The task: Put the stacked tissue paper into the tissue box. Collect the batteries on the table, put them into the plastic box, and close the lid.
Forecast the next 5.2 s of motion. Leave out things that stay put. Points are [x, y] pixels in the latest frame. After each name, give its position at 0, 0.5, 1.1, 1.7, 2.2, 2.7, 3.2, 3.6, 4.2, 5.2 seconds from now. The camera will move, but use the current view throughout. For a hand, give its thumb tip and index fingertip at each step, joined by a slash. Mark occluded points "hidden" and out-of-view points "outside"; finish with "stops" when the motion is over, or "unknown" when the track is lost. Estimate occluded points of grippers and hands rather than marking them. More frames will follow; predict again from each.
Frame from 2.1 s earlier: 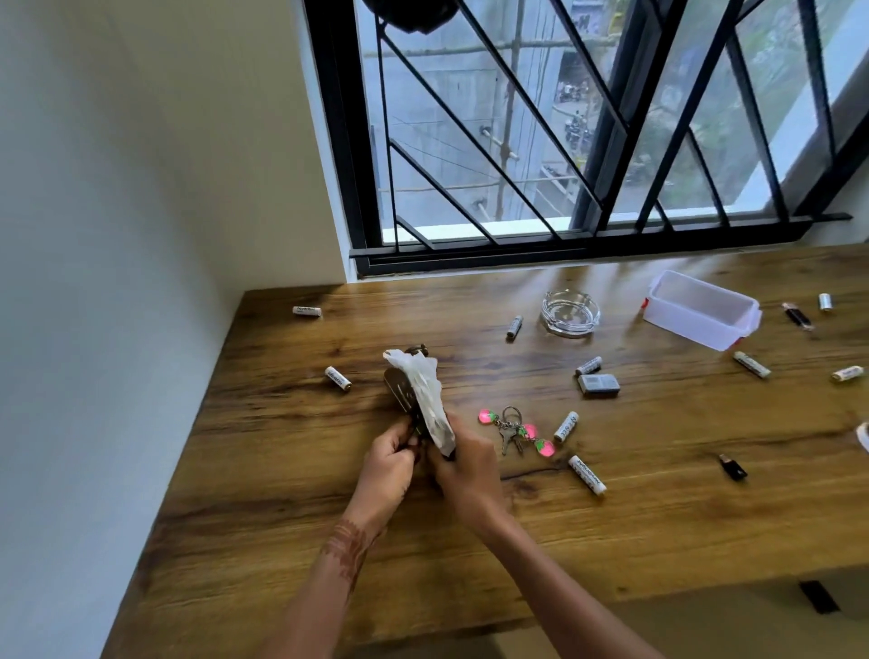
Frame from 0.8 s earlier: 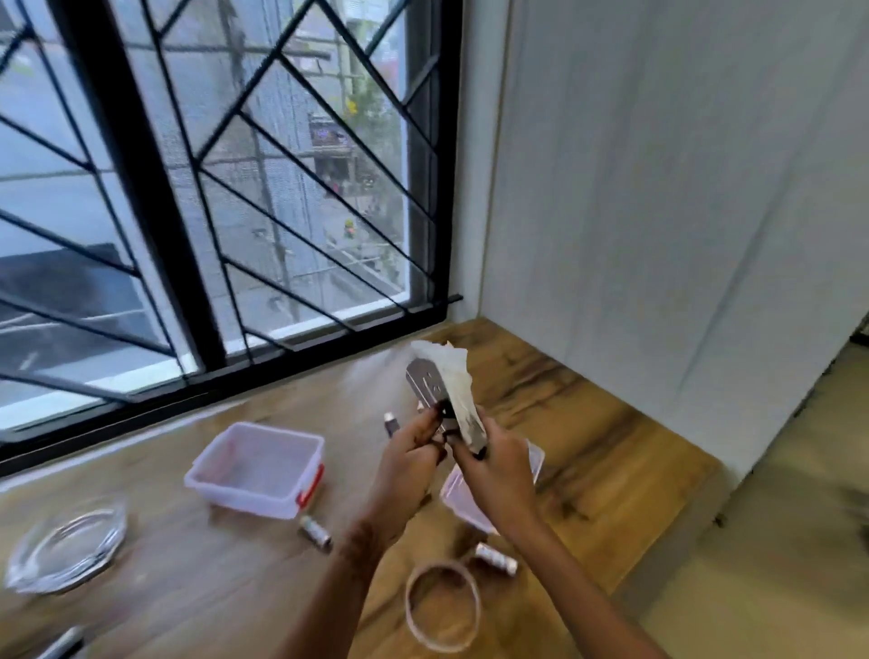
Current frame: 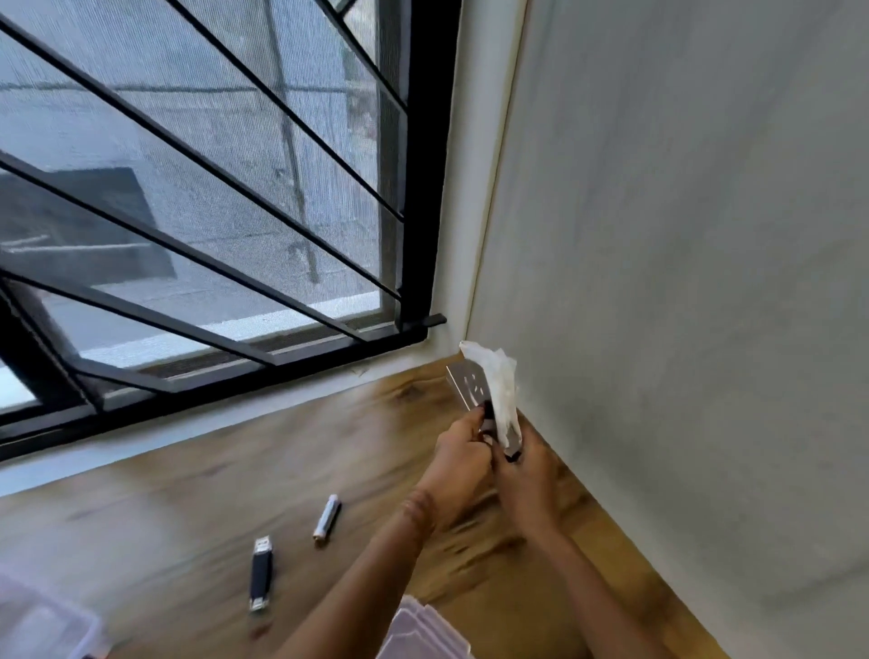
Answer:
metal holder with white tissues: [489, 393] [487, 375] [491, 376] [486, 382] stops
left hand: [489, 443]/[510, 408] [490, 420]/[500, 379] [493, 427]/[496, 387] [408, 612]/[408, 536] outside outside outside unknown
right hand: [480, 433]/[491, 408] [491, 406]/[494, 389] [488, 403]/[512, 373] [442, 537]/[478, 471] outside outside outside outside outside outside

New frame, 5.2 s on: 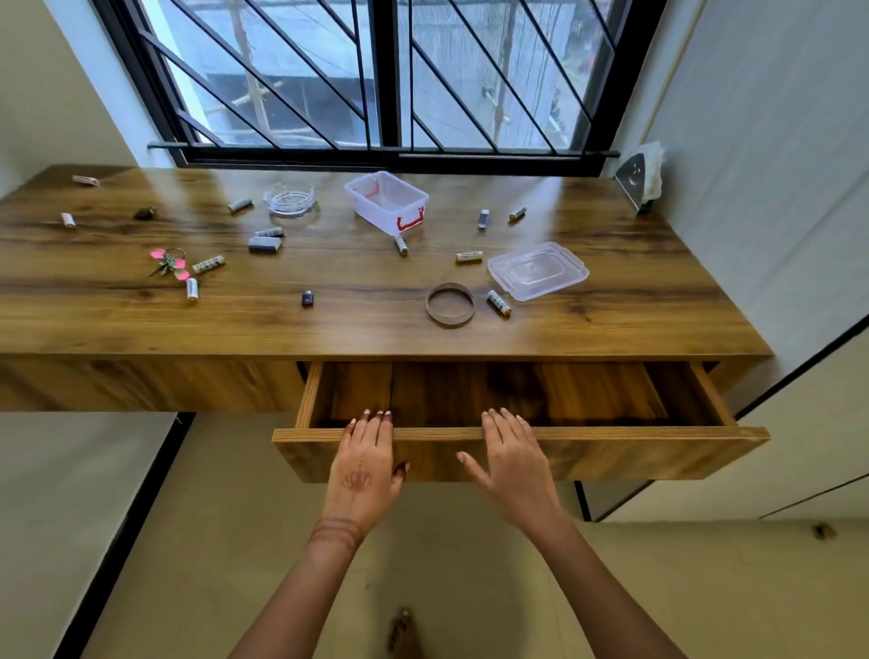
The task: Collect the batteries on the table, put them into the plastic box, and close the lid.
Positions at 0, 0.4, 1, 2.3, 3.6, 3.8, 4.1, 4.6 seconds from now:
wooden drawer: [519, 452] [528, 497] [538, 535] [518, 518] stops
long black USB drive: [483, 219] [483, 219] [483, 219] [483, 219] [439, 268] [415, 319] [415, 331] [404, 363]
small black USB adapter: [308, 298] [308, 298] [308, 298] [319, 290] [340, 320] [352, 333] [356, 336] [345, 330]
left hand: [403, 479]/[385, 426] [397, 537]/[376, 467] [414, 531]/[380, 462] [319, 298]/[321, 282] [353, 329]/[353, 318] [355, 340]/[361, 329] [358, 334]/[367, 328] [342, 331]/[346, 318]
right hand: [462, 450]/[489, 430] [465, 499]/[493, 472] [454, 511]/[478, 468] [417, 255]/[421, 248] [433, 282]/[434, 275] [408, 340]/[409, 326] [407, 357]/[409, 337] [400, 384]/[401, 367]

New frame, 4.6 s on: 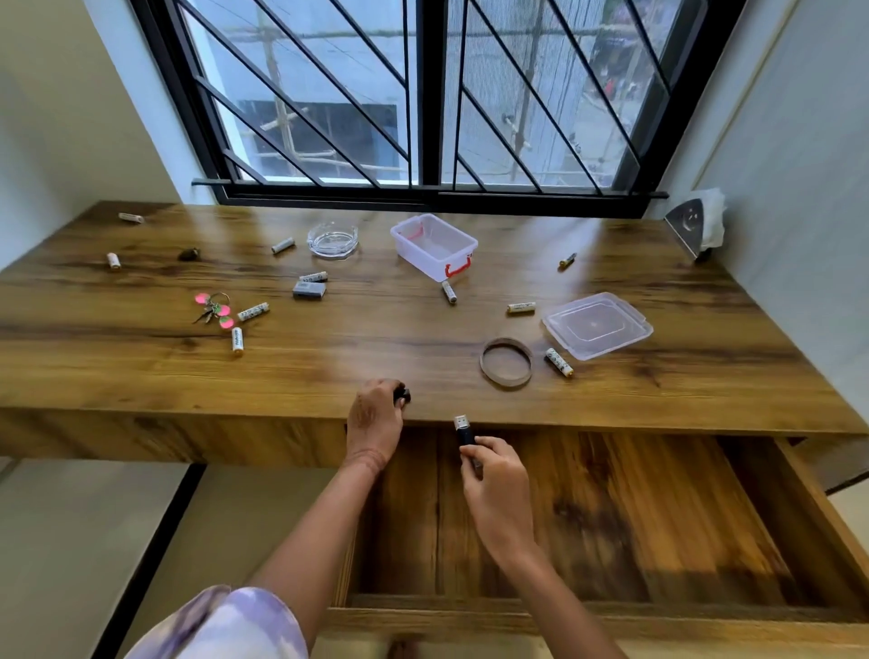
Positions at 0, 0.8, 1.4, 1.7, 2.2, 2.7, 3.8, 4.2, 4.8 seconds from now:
wooden drawer: [597, 622] [597, 622] [597, 622] [597, 622] [615, 640] [591, 561] [549, 445] [556, 435] hidden
long black USB drive: [464, 433] [460, 495] [455, 505] [458, 515] [458, 515] [458, 515] hidden hidden hidden
small black USB adapter: [401, 394] [412, 480] [431, 510] [435, 517] [435, 517] [435, 517] hidden hidden hidden
left hand: [397, 394]/[399, 378] [424, 475]/[413, 471] [434, 506]/[425, 506] [424, 501]/[414, 489] [475, 604]/[426, 533] [476, 544]/[426, 468] [424, 455]/[430, 408] [465, 353]/[429, 342] [432, 262]/[406, 243]
right hand: [461, 459]/[461, 439] [462, 498]/[459, 491] [460, 507]/[464, 502] [474, 506]/[480, 496] [498, 603]/[528, 549] [486, 536]/[525, 474] [503, 430]/[502, 401] [474, 398]/[497, 370] [461, 272]/[487, 248]

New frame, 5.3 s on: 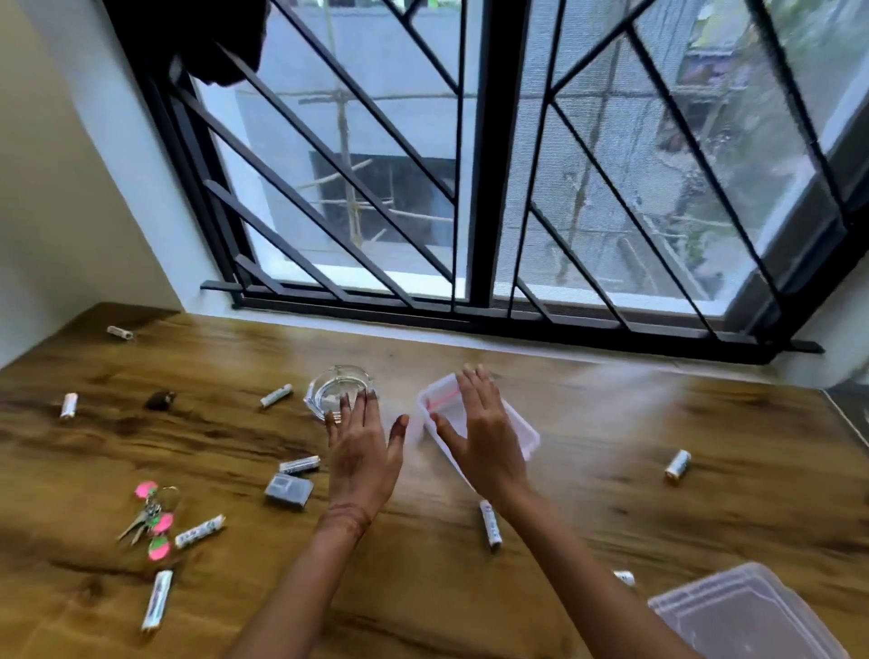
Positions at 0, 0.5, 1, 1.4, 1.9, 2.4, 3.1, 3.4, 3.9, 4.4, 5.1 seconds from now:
glass ashtray: [339, 390] [343, 396] [345, 385] [439, 355] [692, 409] [808, 433] stops
clear plastic box with red clips: [478, 428] [478, 428] [478, 428] [478, 428] [478, 428] [478, 428] [478, 428] [478, 428] [480, 430] [466, 419] [406, 496]
left hand: [400, 412]/[365, 382] [336, 424]/[300, 383] [326, 409]/[316, 367] [414, 381]/[402, 325] [651, 426]/[654, 378] [787, 425]/[828, 413] [785, 444]/[779, 401] [717, 440]/[704, 390] [452, 398]/[441, 374] [406, 395]/[422, 400] [331, 512]/[328, 489]
right hand: [432, 411]/[458, 378] [340, 419]/[373, 367] [335, 411]/[362, 368] [414, 385]/[458, 339] [681, 442]/[751, 402] [786, 436]/[863, 435] [792, 440]/outside [738, 435]/[799, 410] [527, 459]/[567, 447] [491, 458]/[515, 428] [459, 512]/[471, 474]

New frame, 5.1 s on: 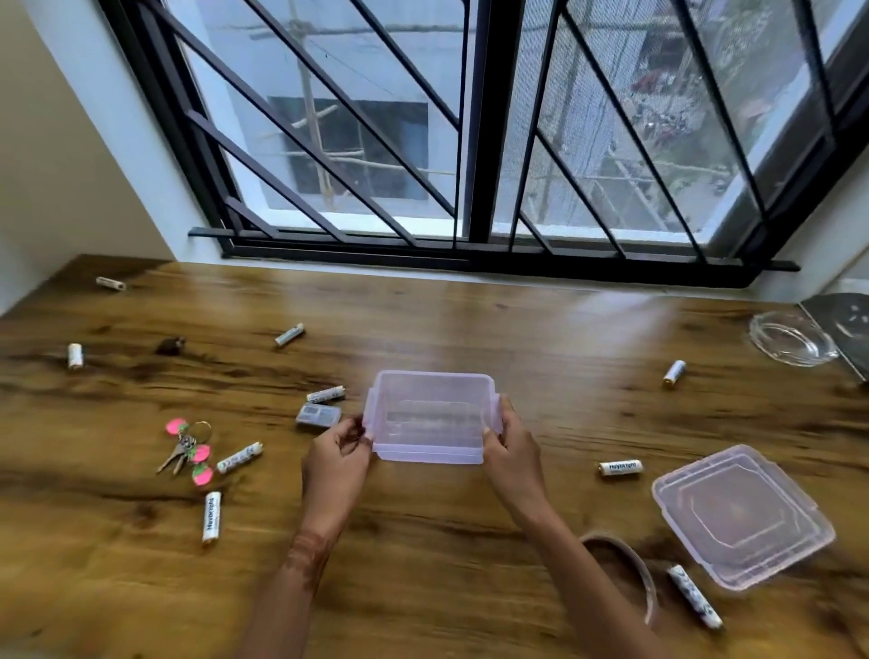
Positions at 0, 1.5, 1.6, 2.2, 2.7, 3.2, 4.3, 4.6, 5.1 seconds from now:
white battery: [621, 467] [621, 467] [621, 467] [577, 431] [404, 428] stops
white battery: [673, 372] [673, 372] [673, 372] [673, 372] [673, 372] [679, 371] [438, 423] [417, 426] [417, 426]
white battery: [324, 394] [324, 394] [324, 394] [324, 394] [324, 394] [330, 394] [419, 412] [450, 415] [461, 417]
left hand: [368, 428]/[361, 410] [378, 428]/[356, 416] [377, 427]/[357, 417] [380, 428]/[358, 418] [379, 425]/[359, 416] [329, 392]/[324, 372] [426, 402]/[425, 398] [487, 426]/[479, 408] [498, 463]/[486, 439]
right hand: [487, 422]/[494, 390] [439, 393]/[433, 382] [480, 394]/[469, 376] [569, 437]/[568, 424] [414, 410]/[420, 398] [617, 367]/[651, 350] [454, 405]/[449, 406] [552, 450]/[550, 452] [684, 577]/[681, 562]

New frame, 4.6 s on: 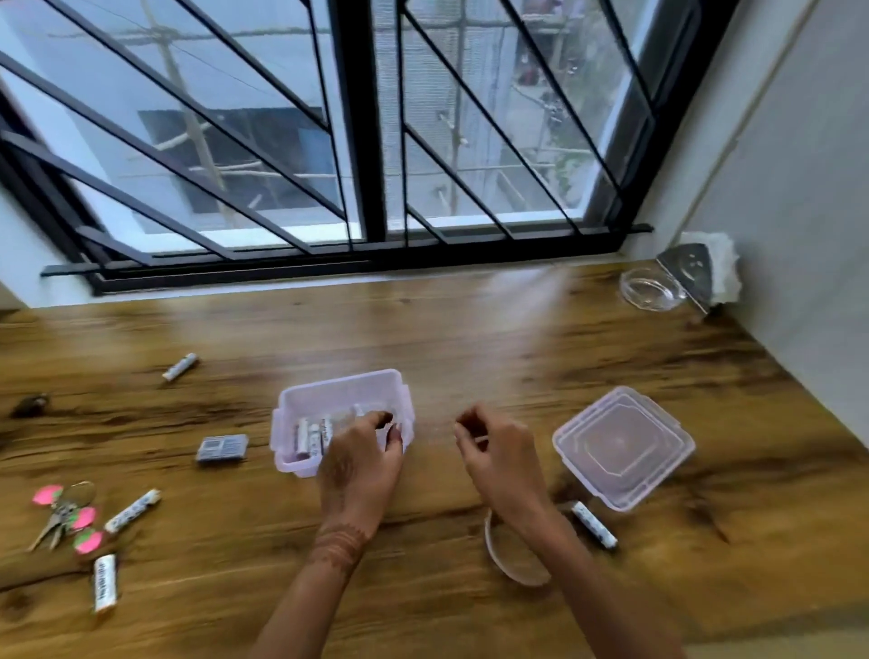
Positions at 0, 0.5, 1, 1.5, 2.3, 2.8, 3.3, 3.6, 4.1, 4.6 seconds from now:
white battery: [593, 524] [597, 522] [396, 409] [334, 424] [352, 426] [363, 427] stops
white battery: [132, 511] [132, 511] [132, 511] [136, 507] [102, 494] [163, 456] [324, 425] [329, 429] [336, 434] [336, 434]
white battery: [179, 367] [179, 367] [179, 367] [179, 367] [170, 375] [196, 387] [359, 406] [362, 420] hidden hidden
white battery: [105, 582] [105, 582] [105, 582] [105, 582] [105, 582] [105, 582] [105, 582] [105, 582] [102, 568] [202, 478]
left hand: [393, 418]/[387, 402] [412, 450]/[399, 430] [306, 482]/[288, 449] [132, 532]/[111, 506] [94, 488]/[93, 471] [161, 458]/[168, 453] [321, 421]/[329, 417] [264, 424]/[277, 414] [126, 555]/[89, 558] [191, 484]/[207, 470]
right hand: [455, 427]/[454, 429] [584, 512]/[582, 500] [379, 412]/[386, 407] [318, 396]/[326, 395] [188, 379]/[165, 352] [189, 392]/[195, 383] [351, 423]/[353, 408] [357, 409]/[359, 389] [185, 467]/[183, 460] [202, 493]/[197, 480]

